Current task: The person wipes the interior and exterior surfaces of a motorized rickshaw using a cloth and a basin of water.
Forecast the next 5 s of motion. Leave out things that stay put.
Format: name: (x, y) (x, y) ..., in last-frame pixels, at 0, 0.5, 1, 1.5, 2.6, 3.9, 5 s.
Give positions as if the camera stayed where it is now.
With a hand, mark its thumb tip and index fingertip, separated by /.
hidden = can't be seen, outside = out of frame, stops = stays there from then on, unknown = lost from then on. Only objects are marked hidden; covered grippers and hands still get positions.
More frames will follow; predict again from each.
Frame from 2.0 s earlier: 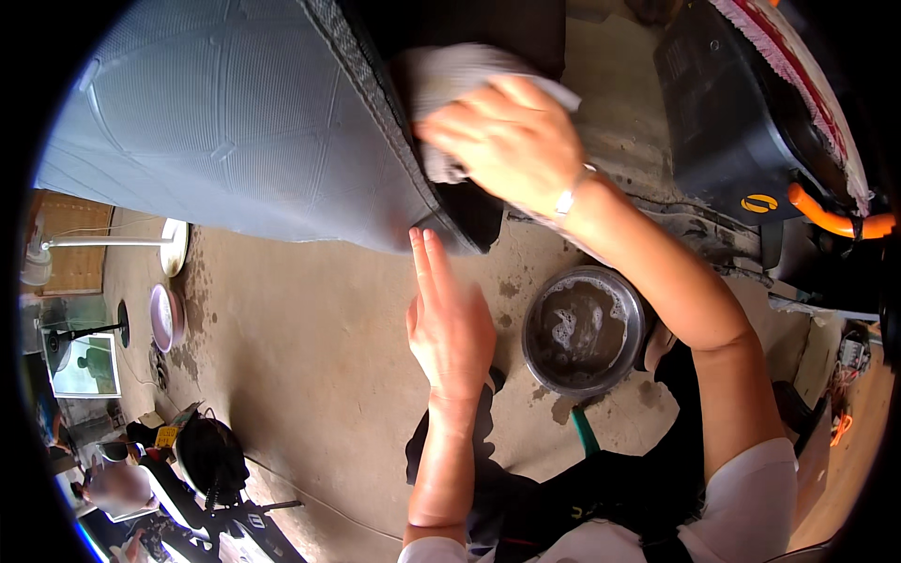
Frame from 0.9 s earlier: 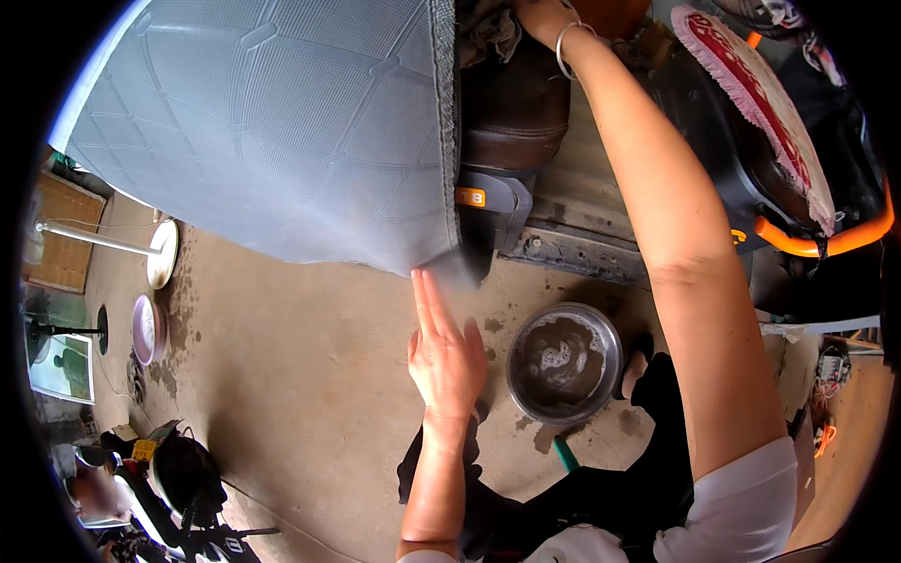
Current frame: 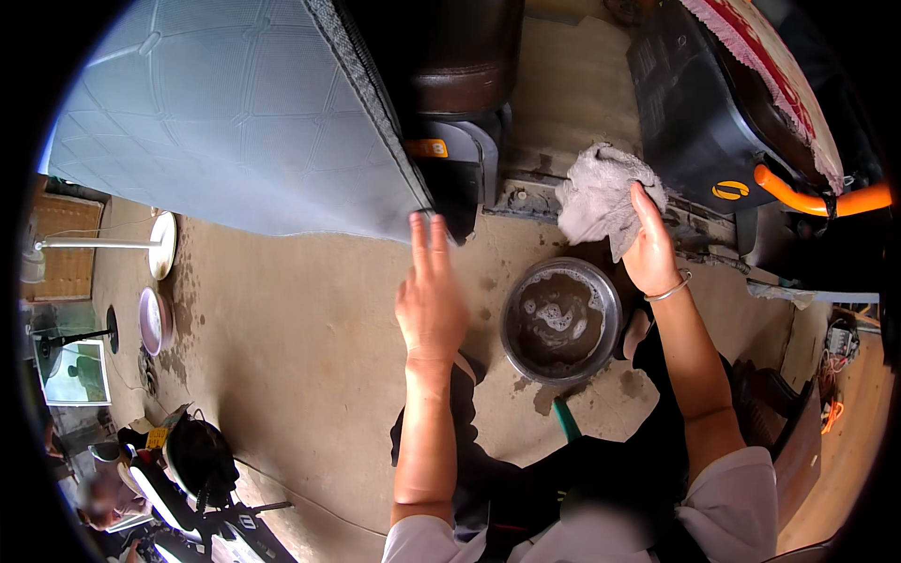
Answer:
gray cleaning cloth: (605, 197) (476, 162) (453, 191) (546, 257) (483, 165) (489, 149) (479, 192)
left hand: (444, 278)/(432, 222) (437, 284)/(401, 233) (453, 285)/(421, 237) (523, 284)/(501, 239) (471, 170)/(463, 130) (487, 164)/(453, 135) (468, 208)/(461, 183)
right hand: (633, 190)/(606, 174) (424, 175)/(413, 151) (398, 201)/(378, 181) (556, 243)/(541, 229) (586, 313)/(579, 310) (592, 314)/(585, 314) (608, 320)/(603, 320)

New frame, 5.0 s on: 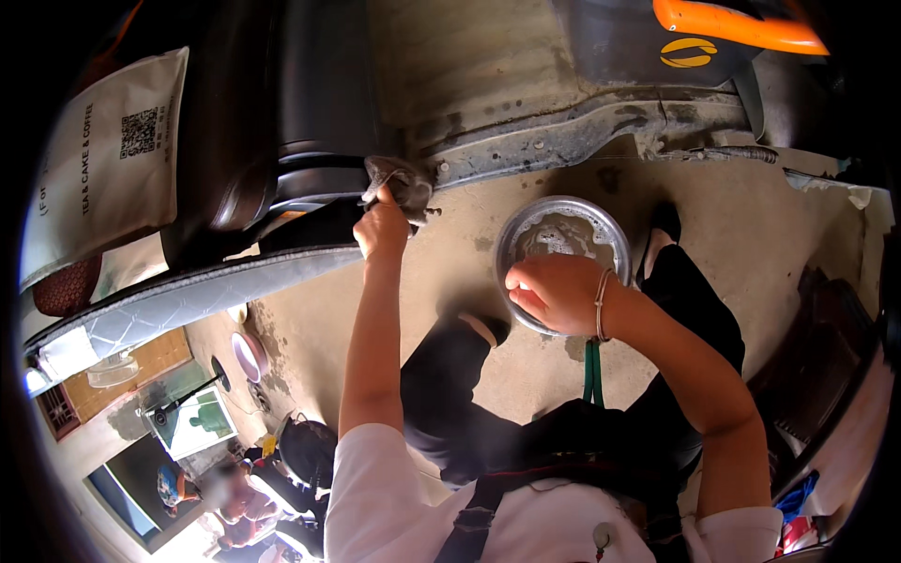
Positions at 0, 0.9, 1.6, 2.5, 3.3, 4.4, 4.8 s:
gray cleaning cloth: (400, 187) (510, 264) (415, 204) (448, 187) (415, 182) (506, 244) (570, 283)
left hand: (394, 207)/(379, 188) (444, 275)/(441, 254) (421, 335)/(422, 314) (419, 296)/(421, 280) (445, 289)/(446, 268) (424, 287)/(423, 267) (431, 285)/(429, 266)
right hand: (518, 294)/(526, 290) (513, 262)/(497, 229) (424, 211)/(416, 206) (443, 181)/(448, 159) (409, 180)/(411, 161) (501, 229)/(511, 228) (575, 259)/(586, 257)

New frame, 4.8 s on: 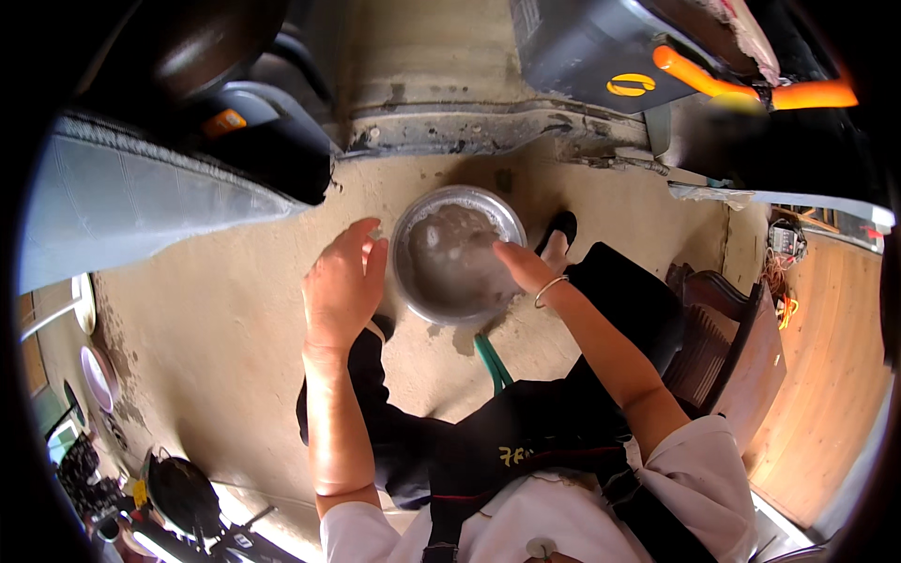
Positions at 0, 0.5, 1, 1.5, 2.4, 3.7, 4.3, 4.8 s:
gray cleaning cloth: (481, 267) (466, 279) (467, 279) (478, 307) (489, 293) (511, 284) (527, 245) (533, 59)
left hand: (379, 243)/(374, 223) (394, 281)/(392, 257) (405, 291)/(404, 267) (467, 280)/(457, 273) (449, 275)/(466, 273) (506, 294)/(491, 283) (520, 254)/(521, 239) (486, 269)/(486, 254)
right hand: (495, 241)/(493, 244) (477, 288)/(466, 266) (479, 298)/(471, 287) (502, 323)/(493, 308) (489, 274)/(486, 274) (518, 250)/(510, 261) (533, 218)/(508, 197) (556, 82)/(528, 63)

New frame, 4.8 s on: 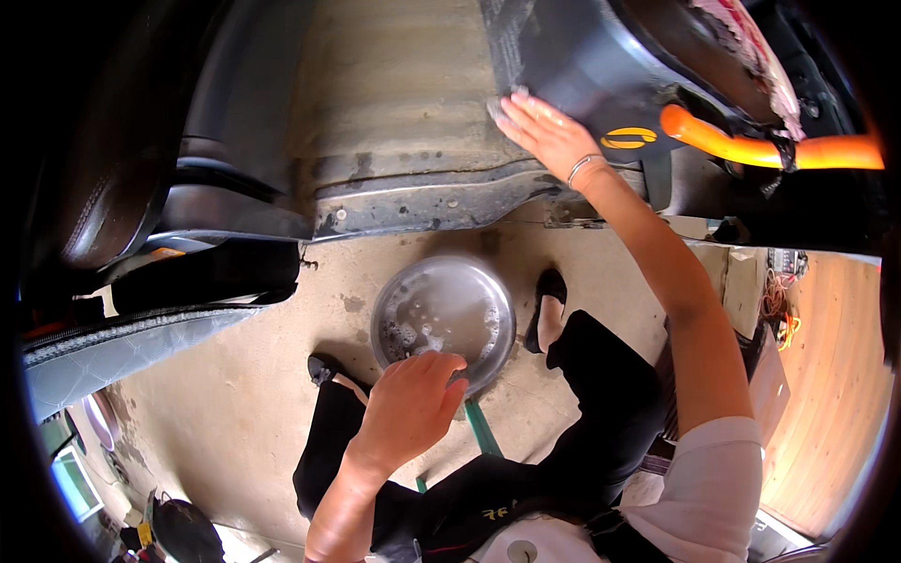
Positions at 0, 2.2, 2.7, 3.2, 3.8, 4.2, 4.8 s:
gray cleaning cloth: (507, 110) hidden hidden hidden (666, 191) (646, 172) (644, 180)
left hand: (456, 383)/(456, 366) (439, 360)/(434, 355) (455, 370)/(450, 353) (486, 355)/(482, 344) (488, 380)/(487, 363) (476, 369)/(473, 352) (475, 363)/(471, 348)

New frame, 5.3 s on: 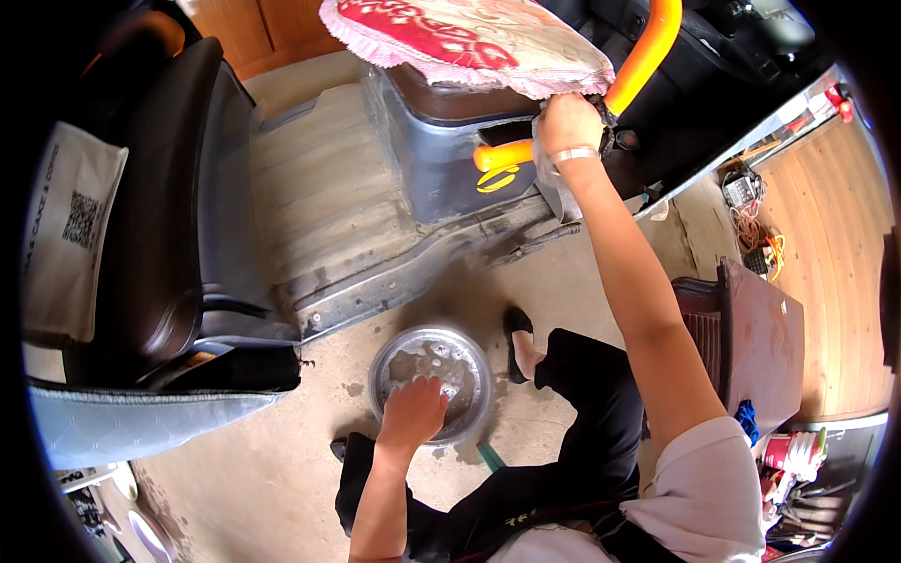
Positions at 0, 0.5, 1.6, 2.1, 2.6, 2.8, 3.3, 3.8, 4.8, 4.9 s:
gray cleaning cloth: (550, 166) (538, 144) (396, 288) (446, 145) (455, 167) (462, 156) (464, 164) (483, 128) (427, 207) (426, 214)
left hand: (441, 399)/(436, 388) (435, 400)/(425, 395) (392, 280)/(364, 271) (452, 173)/(445, 142) (454, 180)/(441, 158) (464, 160)/(463, 142) (450, 166)/(452, 148) (510, 154)/(507, 119) (401, 173)/(391, 165) (397, 176)/(388, 171)
right hand: (547, 108)/(556, 101) (537, 109)/(539, 101) (463, 308)/(460, 279) (491, 310)/(488, 299) (462, 305)/(459, 298) (450, 316)/(447, 309) (460, 336)/(461, 328) (460, 348)/(459, 340) (474, 318)/(477, 314) (478, 313)/(483, 309)

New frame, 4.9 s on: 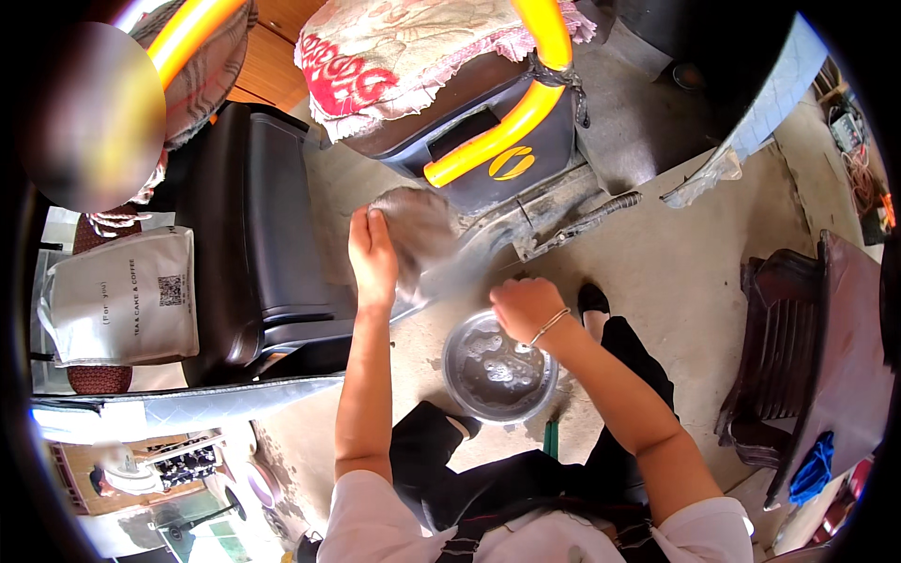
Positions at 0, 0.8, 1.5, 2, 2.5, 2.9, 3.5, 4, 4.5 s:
gray cleaning cloth: (414, 232) (431, 126) (548, 191) (551, 37) (555, 43) (562, 104) (575, 50) (470, 111) (468, 186)
red and cream frilled seat cover: (422, 49) (422, 49) (422, 49) (475, 7) (484, 13) (487, 15) (436, 36) (426, 36) (434, 43)
left hand: (371, 210)/(370, 202) (418, 145)/(435, 122) (437, 158)/(448, 124) (438, 106)/(424, 43) (446, 107)/(420, 39) (446, 109)/(422, 42) (451, 104)/(426, 44) (445, 105)/(419, 46) (442, 104)/(414, 44)
right hand: (495, 313)/(501, 309) (506, 313)/(506, 309) (531, 212)/(539, 181) (557, 53)/(561, 36) (559, 42)/(556, 27) (527, 138)/(521, 114) (516, 84)/(552, 46) (490, 134)/(488, 110) (460, 205)/(440, 195)

